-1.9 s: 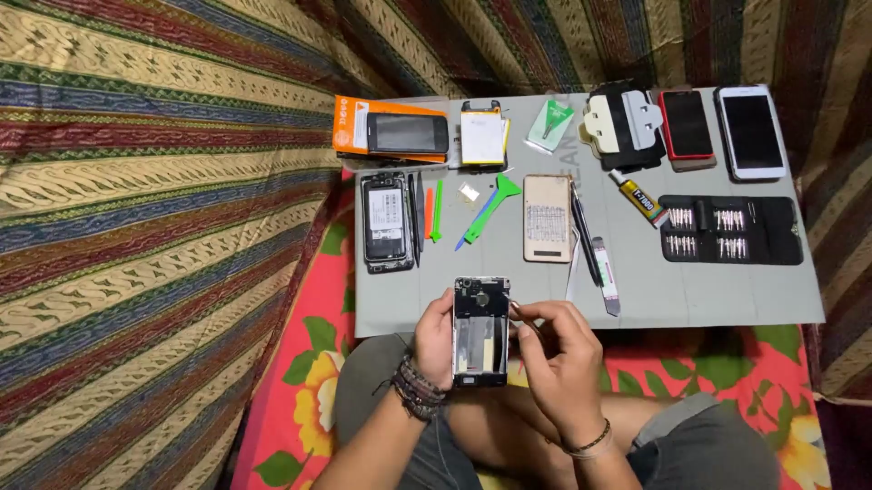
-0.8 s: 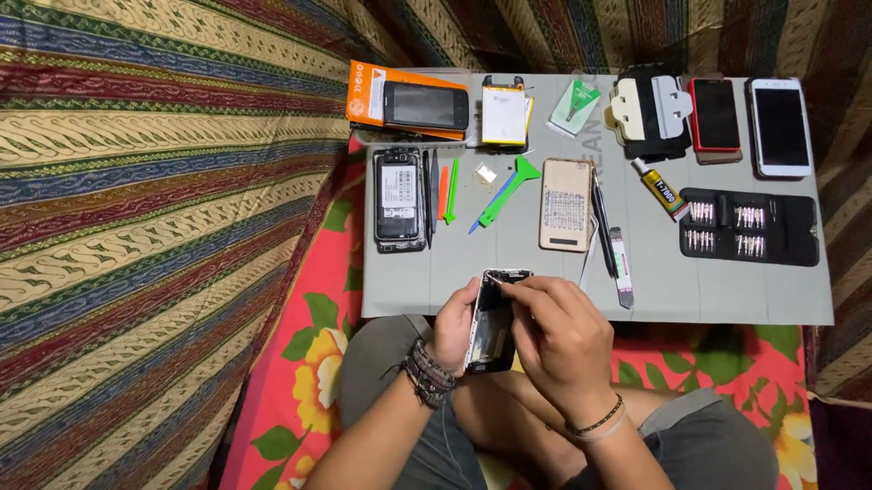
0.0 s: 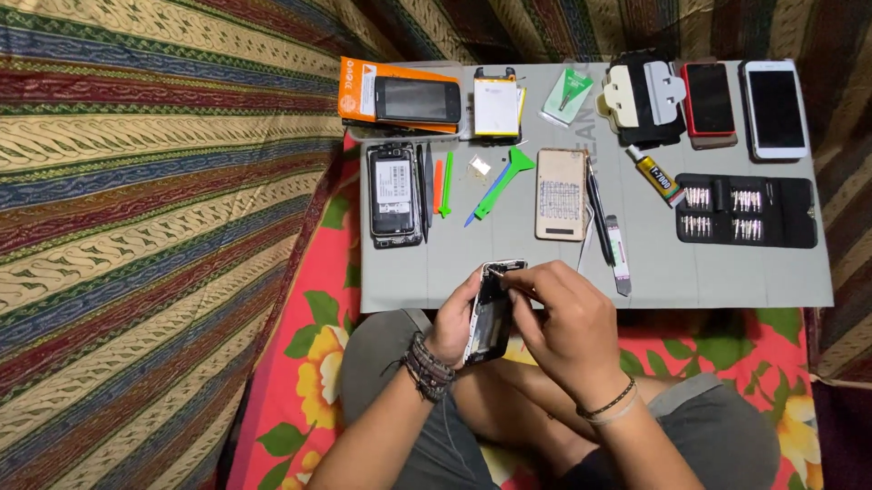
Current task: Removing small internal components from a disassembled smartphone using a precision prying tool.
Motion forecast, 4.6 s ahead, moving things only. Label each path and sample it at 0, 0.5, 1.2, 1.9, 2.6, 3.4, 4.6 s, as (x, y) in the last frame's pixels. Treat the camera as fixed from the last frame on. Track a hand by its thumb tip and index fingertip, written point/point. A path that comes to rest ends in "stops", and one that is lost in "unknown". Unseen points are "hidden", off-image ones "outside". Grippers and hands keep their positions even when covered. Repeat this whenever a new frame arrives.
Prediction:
copper-gold precision screwdriver: (510, 280) (507, 276) (514, 277) (533, 285) (551, 283) (535, 267) (553, 277)
left hand: (478, 280)/(510, 264) (477, 279)/(509, 262) (479, 276)/(507, 267) (478, 275)/(506, 264) (450, 257)/(504, 269) (459, 269)/(505, 271) (482, 289)/(511, 262)
right hand: (517, 288)/(507, 279) (518, 283)/(510, 277) (515, 277)/(519, 279) (519, 288)/(520, 280) (546, 286)/(539, 274) (547, 275)/(538, 270) (542, 280)/(545, 273)

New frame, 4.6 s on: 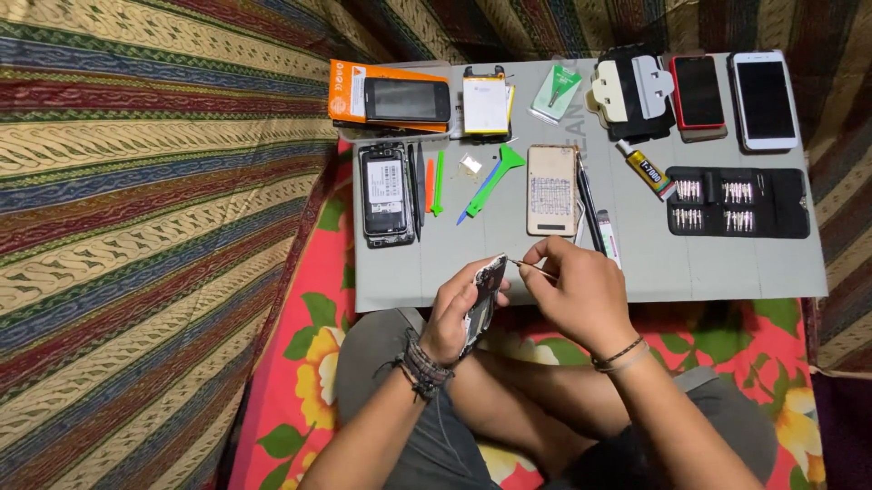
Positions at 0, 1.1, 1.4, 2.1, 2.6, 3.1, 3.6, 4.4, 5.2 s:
disassembled smartphone frame: (482, 302) (477, 241) (481, 242) (492, 249) (502, 247) (506, 232) (488, 218) (484, 199) (481, 199)
copper-gold precision screwdriver: (542, 271) (520, 250) (525, 257) (528, 257) (535, 250) (540, 246) (533, 257) stops
left hand: (471, 286)/(500, 258) (475, 204)/(481, 190) (451, 203)/(493, 203) (469, 217)/(481, 208) (494, 231)/(502, 234) (504, 241)/(506, 228) (488, 230)/(486, 212) (494, 234)/(487, 215) (484, 222)/(484, 222)
right hand: (531, 274)/(534, 267) (519, 257)/(509, 272) (510, 262)/(511, 278) (513, 259)/(520, 280) (530, 248)/(523, 269) (535, 247)/(525, 268) (520, 260)/(516, 263) (532, 261)/(523, 254) (525, 261)/(525, 246)

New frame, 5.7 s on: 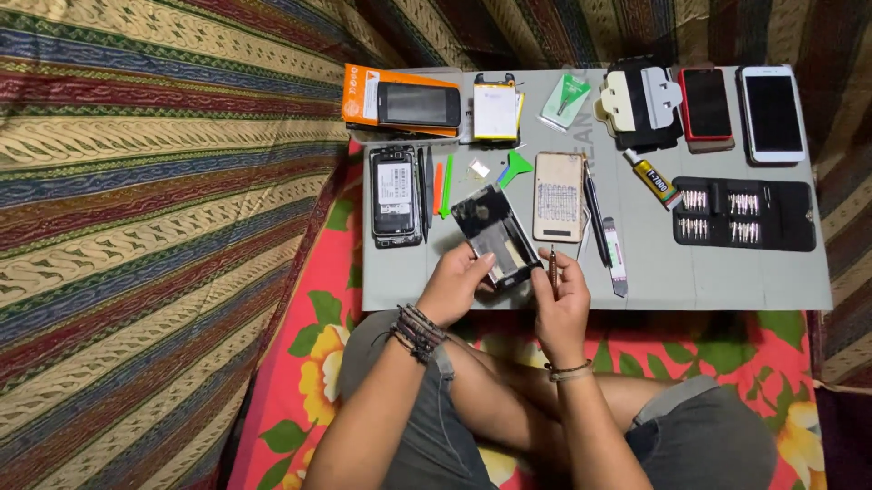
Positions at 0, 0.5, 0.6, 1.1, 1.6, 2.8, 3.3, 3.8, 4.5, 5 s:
disassembled smartphone frame: (496, 238) (486, 236) (478, 236) (457, 256) (463, 264) (472, 271) (473, 271) (458, 261) (495, 251) (496, 251)
copper-gold precision screwdriver: (553, 278) (556, 296) (561, 299) (562, 331) (553, 333) (547, 353) (553, 363) (567, 376) (561, 329) (566, 327)
left hand: (491, 256)/(496, 259) (481, 262)/(489, 244) (474, 260)/(485, 230) (414, 223)/(513, 234) (417, 230)/(524, 249) (438, 224)/(528, 252) (439, 226)/(526, 250) (431, 236)/(466, 254) (497, 253)/(498, 228) (500, 266)/(504, 238)
right hand: (540, 269)/(542, 254) (553, 318)/(550, 308) (556, 327)/(547, 315) (556, 354)/(546, 342) (549, 356)/(538, 342) (532, 376)/(533, 344) (519, 400)/(539, 341) (559, 373)/(541, 347) (540, 336)/(540, 310) (552, 327)/(553, 291)

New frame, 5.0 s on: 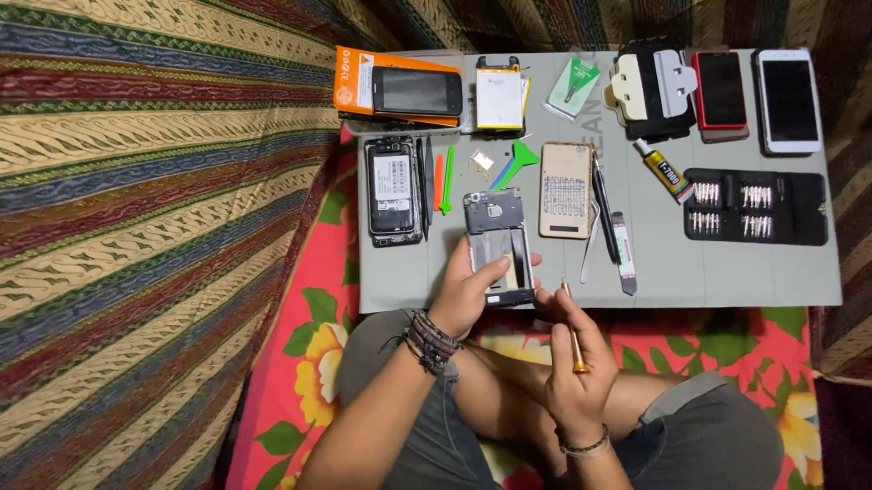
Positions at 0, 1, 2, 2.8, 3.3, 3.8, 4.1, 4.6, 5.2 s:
disassembled smartphone frame: (499, 248) (484, 239) (476, 236) (477, 239) (467, 234) stops
copper-gold precision screwdriver: (572, 329) (559, 333) (559, 313) (560, 300) (527, 285) (530, 284) (538, 283) (543, 285) (544, 287)
left hand: (503, 265)/(507, 234) (446, 236)/(502, 223) (438, 225)/(499, 226) (436, 226)/(499, 236) (427, 222)/(488, 224) (429, 220)/(487, 221) stops
right hand: (558, 329)/(559, 291) (542, 333)/(539, 298) (535, 295)/(547, 316) (533, 282)/(607, 262) (543, 280)/(528, 257) (547, 280)/(526, 272) (550, 282)/(537, 270) (538, 290)/(534, 268) (539, 292)/(538, 270)

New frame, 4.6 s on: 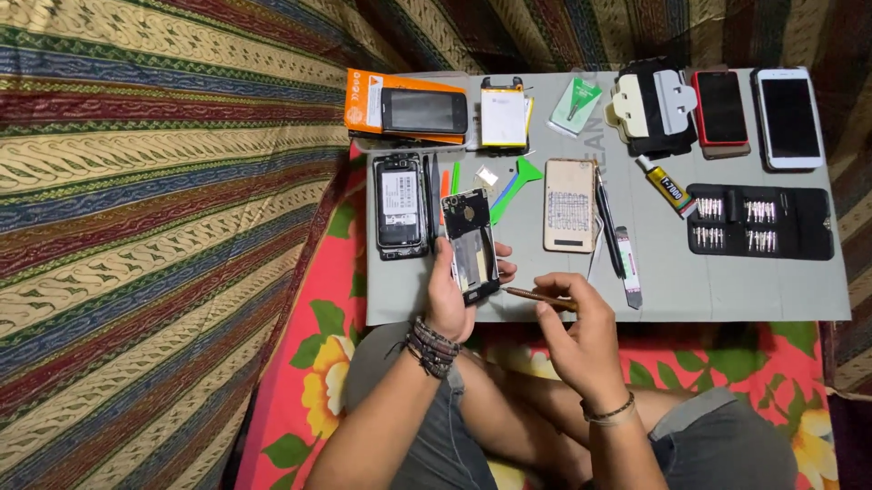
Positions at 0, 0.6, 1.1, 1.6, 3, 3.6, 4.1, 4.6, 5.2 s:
disassembled smartphone frame: (471, 246) (474, 248) (479, 255) (475, 272) (496, 201) (498, 188) (535, 197) (523, 195) (501, 191)
copper-gold precision screwdriver: (542, 298) (544, 300) (546, 321) (538, 343) (581, 239) (613, 228) (623, 220) (624, 219) (610, 224)
left hand: (434, 235)/(489, 238) (437, 234)/(492, 239) (440, 236)/(498, 247) (437, 251)/(495, 265) (461, 188)/(512, 185) (460, 182)/(516, 169) (522, 193)/(560, 180) (519, 196)/(546, 185) (491, 183)/(526, 178)
right hand: (538, 303)/(534, 281) (539, 305)/(538, 284) (537, 331)/(539, 313) (539, 345)/(542, 333) (582, 242)/(574, 238) (621, 230)/(614, 226) (631, 222)/(628, 218) (627, 223)/(623, 219) (616, 229)/(605, 225)

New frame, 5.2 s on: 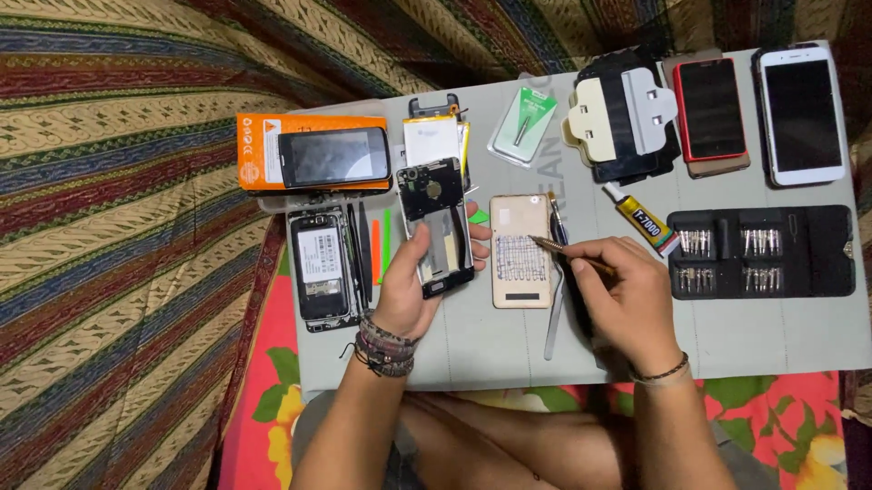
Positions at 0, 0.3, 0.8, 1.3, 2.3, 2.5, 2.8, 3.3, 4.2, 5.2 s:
disassembled smartphone frame: (436, 227) (443, 230) (483, 251) (497, 262) (471, 241) (442, 228) (435, 238) (425, 334) (425, 337) (427, 323)
copper-gold precision screwdriver: (574, 255) (567, 250) (582, 253) (579, 266) (617, 245) (619, 255) (575, 318) (456, 456) (431, 449) (426, 419)
left hand: (417, 223)/(470, 203) (428, 225)/(475, 208) (476, 258)/(510, 230) (496, 271)/(523, 253) (444, 221)/(508, 220) (402, 206)/(478, 200) (387, 221)/(469, 204) (378, 325)/(446, 308) (383, 330)/(446, 320) (385, 314)/(444, 323)
right hand: (580, 260)/(568, 255) (580, 258)/(568, 253) (599, 255)/(589, 247) (588, 266)/(579, 258) (629, 249)/(617, 241) (634, 258)/(623, 248) (568, 326)/(568, 306) (463, 474)/(453, 456) (445, 465)/(436, 457) (430, 425)/(417, 407)

